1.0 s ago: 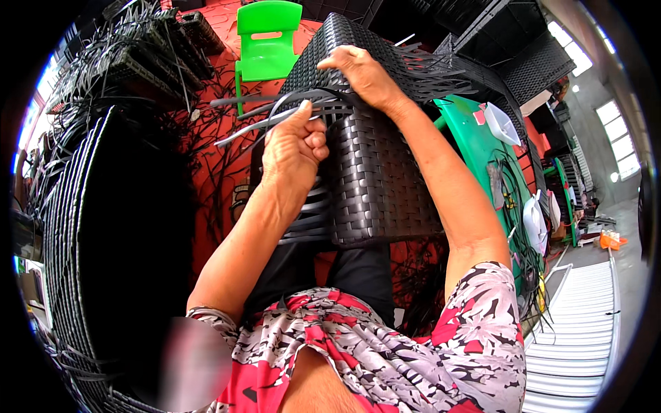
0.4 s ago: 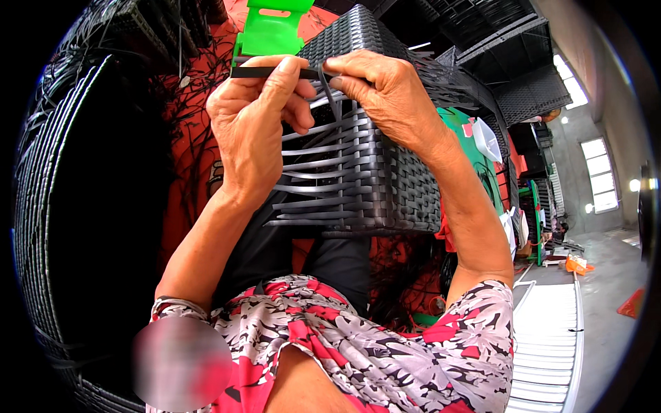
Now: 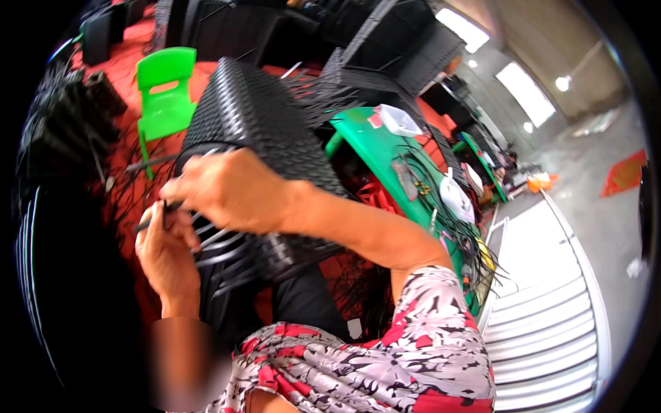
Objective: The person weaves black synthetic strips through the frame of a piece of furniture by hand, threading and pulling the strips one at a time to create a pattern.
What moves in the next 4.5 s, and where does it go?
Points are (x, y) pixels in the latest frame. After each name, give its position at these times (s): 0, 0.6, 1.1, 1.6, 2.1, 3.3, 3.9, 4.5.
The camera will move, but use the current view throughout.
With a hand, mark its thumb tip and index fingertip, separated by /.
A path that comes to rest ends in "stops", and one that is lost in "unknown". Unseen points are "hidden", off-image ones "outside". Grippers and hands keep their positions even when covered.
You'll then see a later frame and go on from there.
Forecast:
black synthetic weaving strip: (168, 209) (281, 133) (233, 156) (292, 126) (311, 103) (199, 195) (221, 164) (201, 206)
left hand: (152, 206)/(170, 200) (229, 192)/(233, 181) (247, 175)/(252, 159) (246, 162)/(248, 158) (254, 161)/(251, 159) (242, 166)/(249, 162) (234, 175)/(238, 173) (156, 226)/(160, 223)
right hand: (192, 202)/(175, 191) (267, 145)/(282, 98) (260, 165)/(239, 144) (337, 110)/(329, 110) (324, 121)/(316, 112) (242, 177)/(244, 172) (243, 151)/(227, 142) (265, 141)/(256, 131)

